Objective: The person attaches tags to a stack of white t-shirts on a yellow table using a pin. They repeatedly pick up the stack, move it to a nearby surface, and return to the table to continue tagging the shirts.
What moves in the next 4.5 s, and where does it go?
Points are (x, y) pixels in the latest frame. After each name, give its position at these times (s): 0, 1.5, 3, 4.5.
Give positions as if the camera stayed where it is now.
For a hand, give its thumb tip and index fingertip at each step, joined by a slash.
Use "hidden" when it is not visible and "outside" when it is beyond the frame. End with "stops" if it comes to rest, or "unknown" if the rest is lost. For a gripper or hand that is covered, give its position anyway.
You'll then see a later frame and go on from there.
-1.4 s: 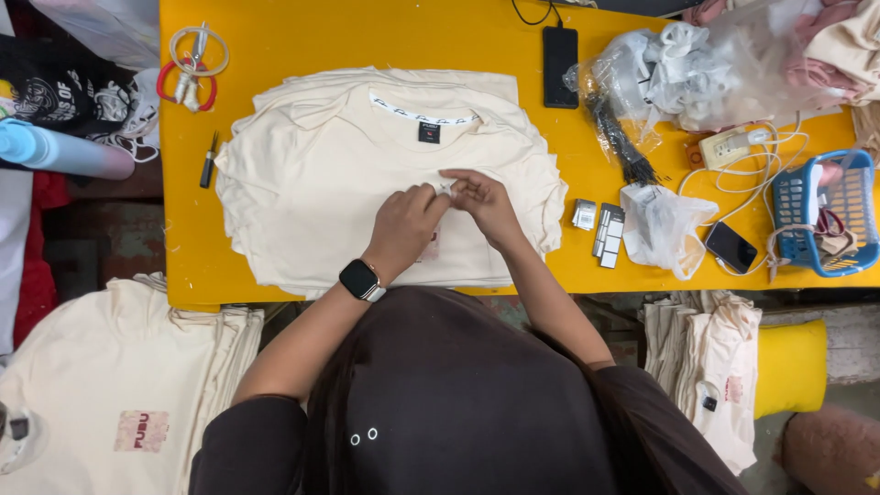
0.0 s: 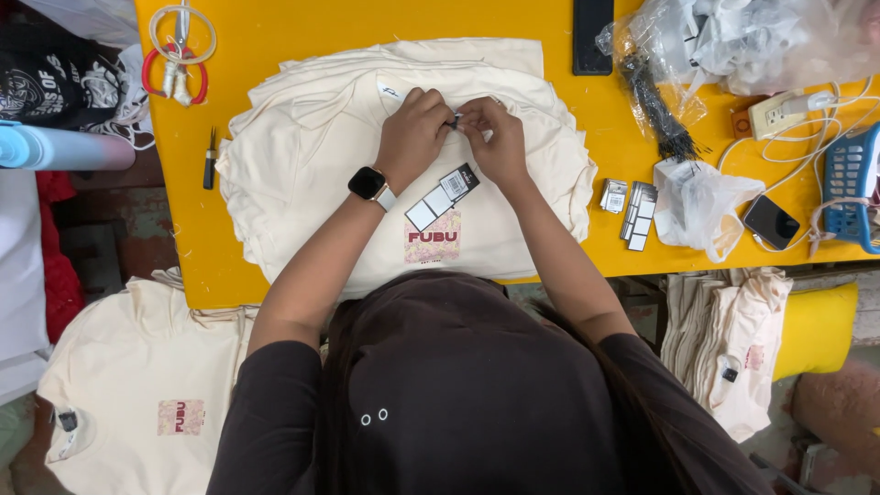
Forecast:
cream FUBU t-shirt: (406, 186) (406, 186) (406, 186) (419, 415)
black string tag pin: (455, 125) (441, 117) (436, 127) hidden
left hand: (446, 125)/(446, 126) (437, 134)/(440, 129) (427, 126)/(435, 128) outside
right hand: (461, 125)/(461, 109) (441, 109)/(438, 102) (436, 119)/(432, 127) (699, 251)/(726, 245)

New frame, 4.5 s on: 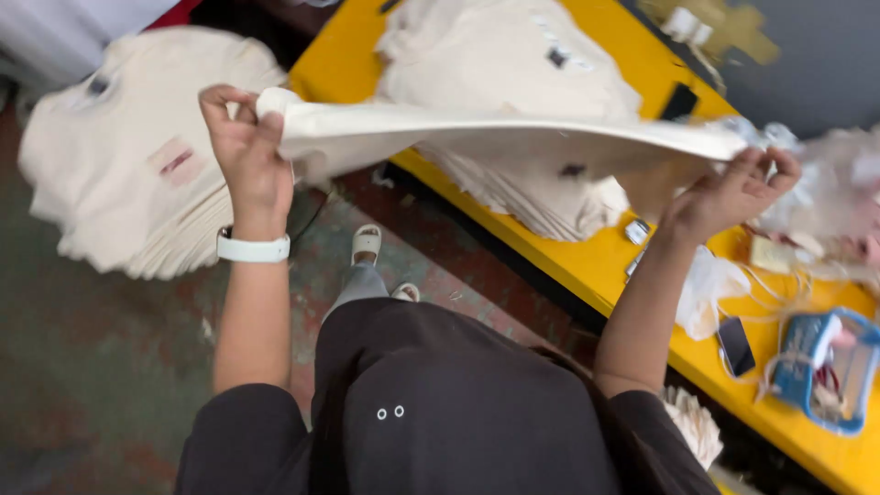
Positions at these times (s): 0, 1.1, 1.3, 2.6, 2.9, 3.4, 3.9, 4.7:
cream FUBU t-shirt: (495, 138) outside (70, 105) (317, 80) stops
small barcode tag: hidden hidden hidden (639, 229) (641, 229) (635, 230) (667, 240) (633, 200)
long black and white hang tag: hidden hidden hidden hidden hidden (655, 251) (640, 263) (610, 218)
left hand: (277, 111)/(236, 103) outside (73, 263)/(74, 250) (597, 213)/(602, 215) (626, 233)/(628, 237) (623, 233)/(619, 232) (658, 243)/(652, 244) (620, 203)/(620, 195)
right hand: (754, 149)/(772, 158) outside (288, 95)/(281, 84) (644, 237)/(643, 247) (639, 239)/(638, 245) (655, 260)/(664, 272) (644, 261)/(650, 260) (710, 237)/(712, 235)

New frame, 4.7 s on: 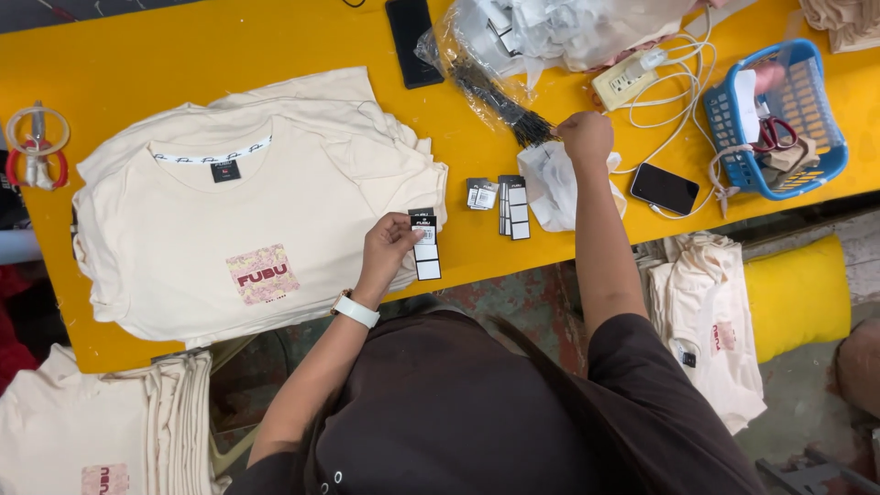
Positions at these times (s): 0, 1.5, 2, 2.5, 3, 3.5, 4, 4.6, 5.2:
small barcode tag: (424, 231) (274, 275) (183, 252) (95, 231) (95, 231) (95, 231) (95, 231) (136, 199) hidden
long black and white hang tag: (426, 253) (316, 247) (184, 273) (215, 255) (215, 255) (215, 255) (215, 255) (207, 221) (211, 222)
black string tag pin: (554, 131) (345, 221) (284, 223) (272, 171) (265, 171) (271, 184) (257, 175) (226, 168) (214, 177)
left hand: (422, 233)/(416, 223) (327, 246)/(323, 239) (235, 246)/(243, 242) (219, 196)/(222, 181) (218, 174)/(223, 177) (222, 175)/(225, 178) (280, 228)/(296, 224) (210, 189)/(200, 170) (197, 185)/(188, 173)
right hand: (560, 127)/(559, 124) (339, 238)/(343, 227) (264, 224)/(255, 222) (259, 165)/(248, 159) (245, 170)/(234, 155) (247, 180)/(227, 148) (223, 171)/(214, 160) (196, 161)/(192, 157) (179, 174)/(180, 178)

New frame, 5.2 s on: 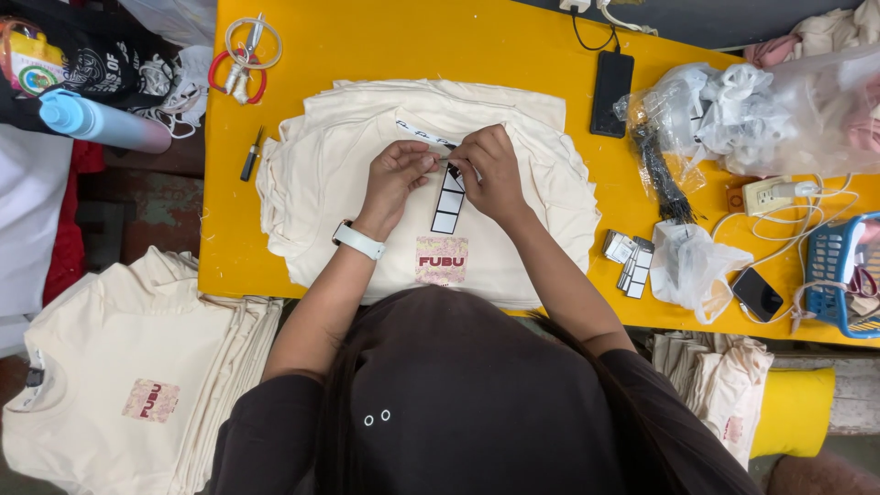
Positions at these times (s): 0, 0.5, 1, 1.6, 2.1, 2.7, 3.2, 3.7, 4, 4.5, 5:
cream FUBU t-shirt: (429, 206) (429, 206) (429, 206) (429, 206) (436, 206) (432, 283) outside (286, 494) outside (125, 378) (151, 367)
small barcode tag: hidden hidden hidden hidden (477, 174) (486, 202) hidden hidden hidden hidden hidden
long black and white hang tag: (448, 203) (448, 203) (447, 204) (452, 203) (456, 196) (460, 227) hidden hidden hidden hidden hidden
left hand: (432, 162)/(427, 147) (433, 160)/(432, 141) (434, 164)/(418, 138) (434, 157)/(437, 162) (301, 270)/(296, 265) (260, 393)/(250, 392) outside outside outside outside (190, 482)/(186, 480)
right hand: (451, 154)/(452, 158) (449, 154)/(448, 158) (451, 153)/(448, 158) (435, 153)/(439, 157) (578, 283)/(583, 299) (623, 255)/(633, 258) (306, 355)/(281, 337) (299, 353)/(292, 354) (31, 342)/outside (240, 301)/(229, 300) (241, 318)/(222, 325)

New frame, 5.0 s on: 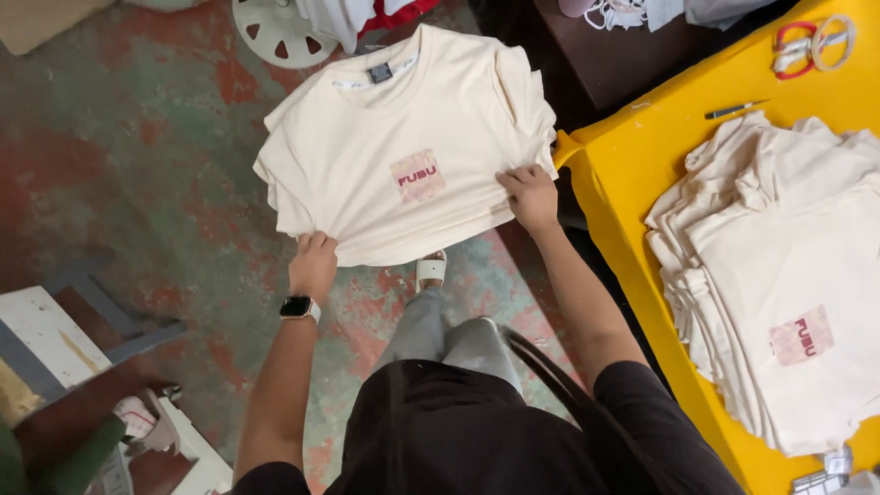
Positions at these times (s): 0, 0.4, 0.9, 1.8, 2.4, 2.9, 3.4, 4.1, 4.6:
cream FUBU t-shirt: (406, 144) (524, 158) stops
small barcode tag: hidden hidden (837, 469) (790, 452) (811, 458) outside (874, 414) outside outside
long black and white hang tag: hidden hidden (799, 477) (799, 477) (796, 481) (875, 442) (853, 426) outside outside
left hand: (331, 253)/(332, 249) (422, 255)/(420, 246) (768, 371)/(774, 374) (801, 458)/(797, 451) (820, 463)/(819, 459) outside outside outside outside
right hand: (513, 190)/(499, 180) (529, 294)/(528, 273) (775, 481)/(776, 478) (854, 486)/(840, 476) (791, 489)/outside outside outside outside outside

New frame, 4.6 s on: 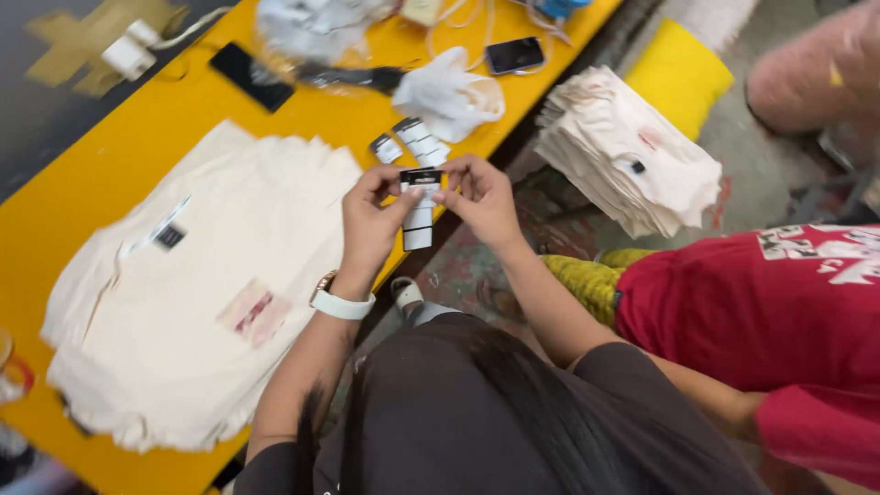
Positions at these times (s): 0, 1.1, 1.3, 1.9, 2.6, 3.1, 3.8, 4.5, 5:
small barcode tag: (421, 186) (328, 301) (333, 291) (339, 256) (401, 166) (419, 122) (292, 195) (168, 267) (168, 267)
long black and white hang tag: (418, 213) (339, 320) (343, 311) (344, 264) (403, 190) (421, 150) (285, 205) (207, 291) (207, 291)
black string tag pin: (443, 170) (364, 281) (347, 292) (353, 248) (418, 153) (433, 124) (347, 164) (193, 225) (185, 226)
left hand: (417, 189)/(403, 172) (323, 298)/(315, 288) (331, 287)/(323, 279) (344, 256)/(343, 251) (399, 170)/(395, 163) (419, 139)/(416, 129) (333, 174)/(342, 171) (171, 273)/(160, 259) (164, 238)/(168, 239)
right hand: (430, 199)/(441, 168) (370, 289)/(363, 271) (348, 293)/(346, 287) (357, 248)/(353, 249) (427, 154)/(425, 158) (436, 128)/(433, 132) (353, 165)/(342, 159) (183, 218)/(179, 218) (183, 222)/(182, 223)

